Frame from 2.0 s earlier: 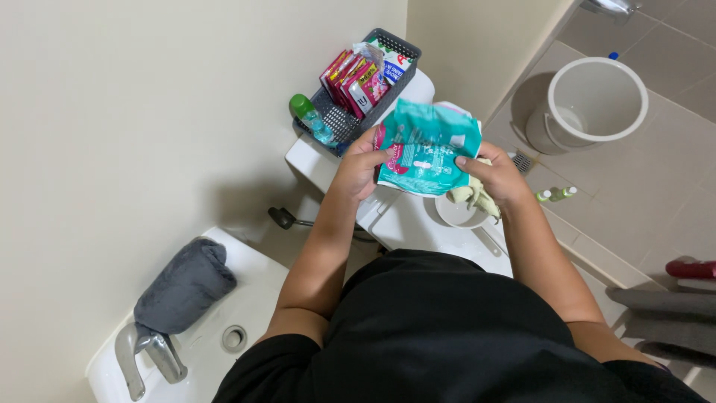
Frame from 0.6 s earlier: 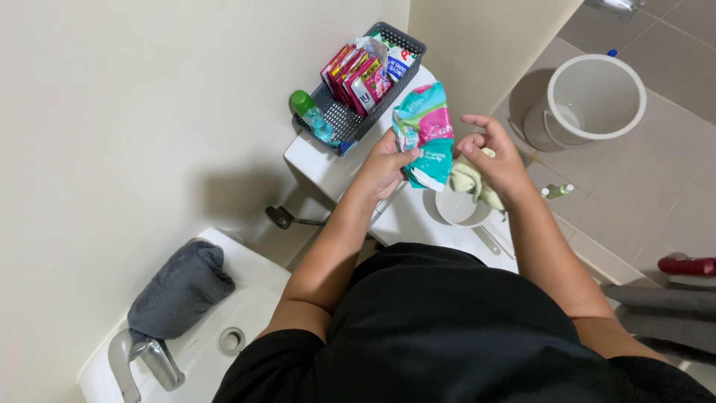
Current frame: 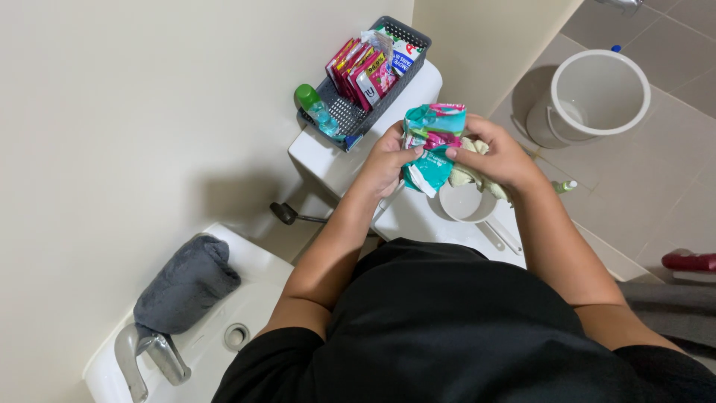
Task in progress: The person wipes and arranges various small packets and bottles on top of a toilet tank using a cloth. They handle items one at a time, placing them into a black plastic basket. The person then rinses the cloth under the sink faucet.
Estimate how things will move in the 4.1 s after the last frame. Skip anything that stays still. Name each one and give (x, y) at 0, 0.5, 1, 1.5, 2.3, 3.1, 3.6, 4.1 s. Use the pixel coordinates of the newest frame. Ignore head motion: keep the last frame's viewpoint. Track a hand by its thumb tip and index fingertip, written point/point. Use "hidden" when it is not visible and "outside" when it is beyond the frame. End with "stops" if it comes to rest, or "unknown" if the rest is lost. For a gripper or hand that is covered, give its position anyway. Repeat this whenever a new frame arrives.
teal and pink plastic packet: (432, 146) (419, 161) (415, 154) (390, 130) (338, 127) (337, 104) (329, 118) (320, 134)
pale yellow cloth: (473, 170) (458, 172) (443, 187) (427, 164) (375, 130) (373, 117) (403, 119) (411, 159)
left hand: (422, 149)/(414, 122) (409, 144)/(412, 129) (403, 148)/(413, 133) (385, 124)/(386, 112) (329, 100)/(334, 96) (343, 115)/(344, 119) (344, 119)/(345, 121) (354, 145)/(363, 133)
right hand: (446, 159)/(444, 134) (439, 176)/(426, 151) (419, 166)/(421, 155) (404, 120)/(407, 116) (354, 118)/(357, 112) (349, 108)/(355, 104) (376, 78)/(383, 84) (407, 107)/(408, 117)

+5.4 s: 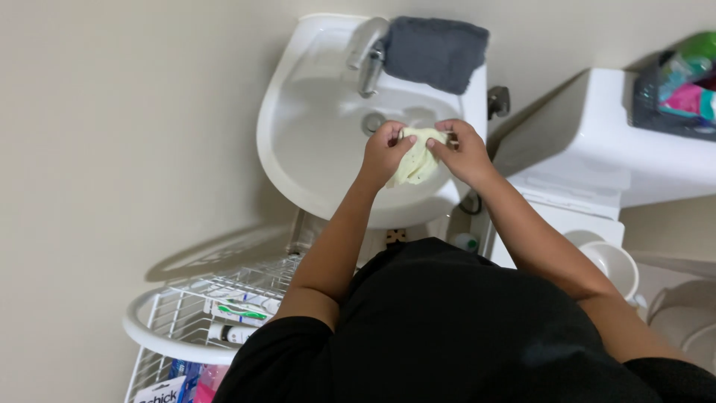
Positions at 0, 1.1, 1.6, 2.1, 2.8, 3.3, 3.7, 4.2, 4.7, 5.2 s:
pale yellow cloth: (417, 156) (373, 105) (372, 104) (372, 107) (371, 108) (365, 112) (363, 111) (376, 121) (362, 108) (373, 116)
chrome faucet lever: (365, 40) outside outside outside outside (354, 0) stops
left hand: (413, 137)/(408, 131) (355, 93)/(362, 84) (359, 87)/(363, 84) (359, 98)/(362, 88) (359, 97)/(363, 91) (340, 81)/(348, 89) (338, 84)/(352, 94) (362, 92)/(372, 106) (359, 106)/(353, 97) (364, 90)/(366, 84)
right hand: (430, 143)/(438, 128) (362, 33)/(350, 4) (357, 28)/(347, 1) (352, 35)/(347, 7) (350, 33)/(345, 3) (370, 65)/(369, 59) (353, 97)/(360, 89) (352, 87)/(360, 96) (362, 69)/(354, 94) (364, 86)/(363, 105)

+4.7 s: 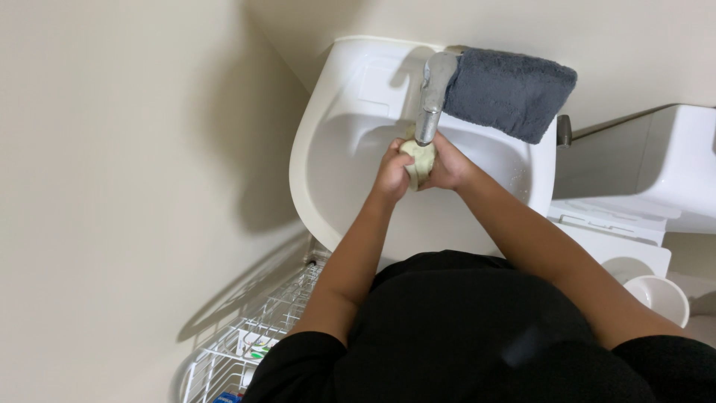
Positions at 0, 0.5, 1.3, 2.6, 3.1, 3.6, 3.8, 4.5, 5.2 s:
pale yellow cloth: (418, 160) (427, 167) (425, 161) (426, 163) (433, 176) (431, 167) (412, 155) (418, 150) (419, 161)
left hand: (414, 158)/(409, 147) (422, 140)/(424, 133) (391, 136)/(402, 135) (413, 138)/(407, 124) (416, 129)/(430, 128) (409, 131)/(421, 133) (395, 133)/(402, 130) (418, 142)/(424, 151) (403, 144)/(405, 149)
right hand: (425, 123)/(409, 142) (422, 134)/(415, 149) (436, 158)/(447, 154) (431, 149)/(432, 140) (420, 143)/(421, 133) (427, 132)/(426, 135) (431, 164)/(434, 158) (414, 152)/(420, 152) (448, 139)/(436, 160)

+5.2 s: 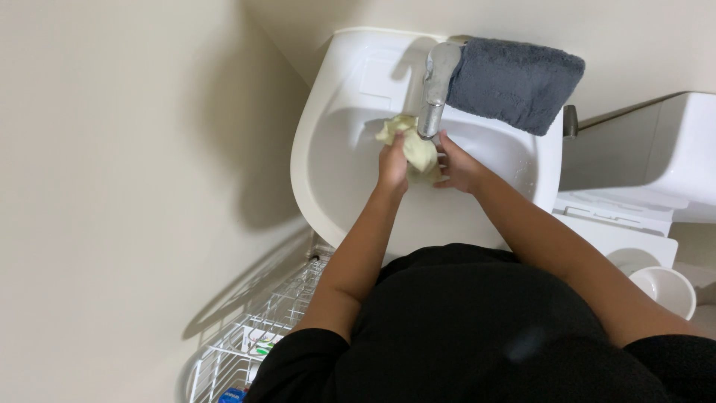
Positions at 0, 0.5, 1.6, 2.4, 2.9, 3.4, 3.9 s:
pale yellow cloth: (414, 147) (405, 152) (431, 161) (422, 160) (417, 154) (418, 157) (401, 157)
chrome faucet lever: (441, 72) (441, 72) (441, 72) (441, 72) (441, 72) (441, 72) (400, 79)
left hand: (398, 129)/(401, 135) (381, 137)/(380, 135) (420, 139)/(422, 142) (448, 142)/(430, 137) (422, 131)/(414, 120) (437, 137)/(421, 127) (406, 138)/(392, 123)
right hand: (443, 125)/(432, 146) (424, 127)/(411, 141) (422, 143)/(425, 146) (446, 124)/(423, 145) (434, 124)/(421, 135) (428, 137)/(429, 139) (410, 131)/(401, 103)

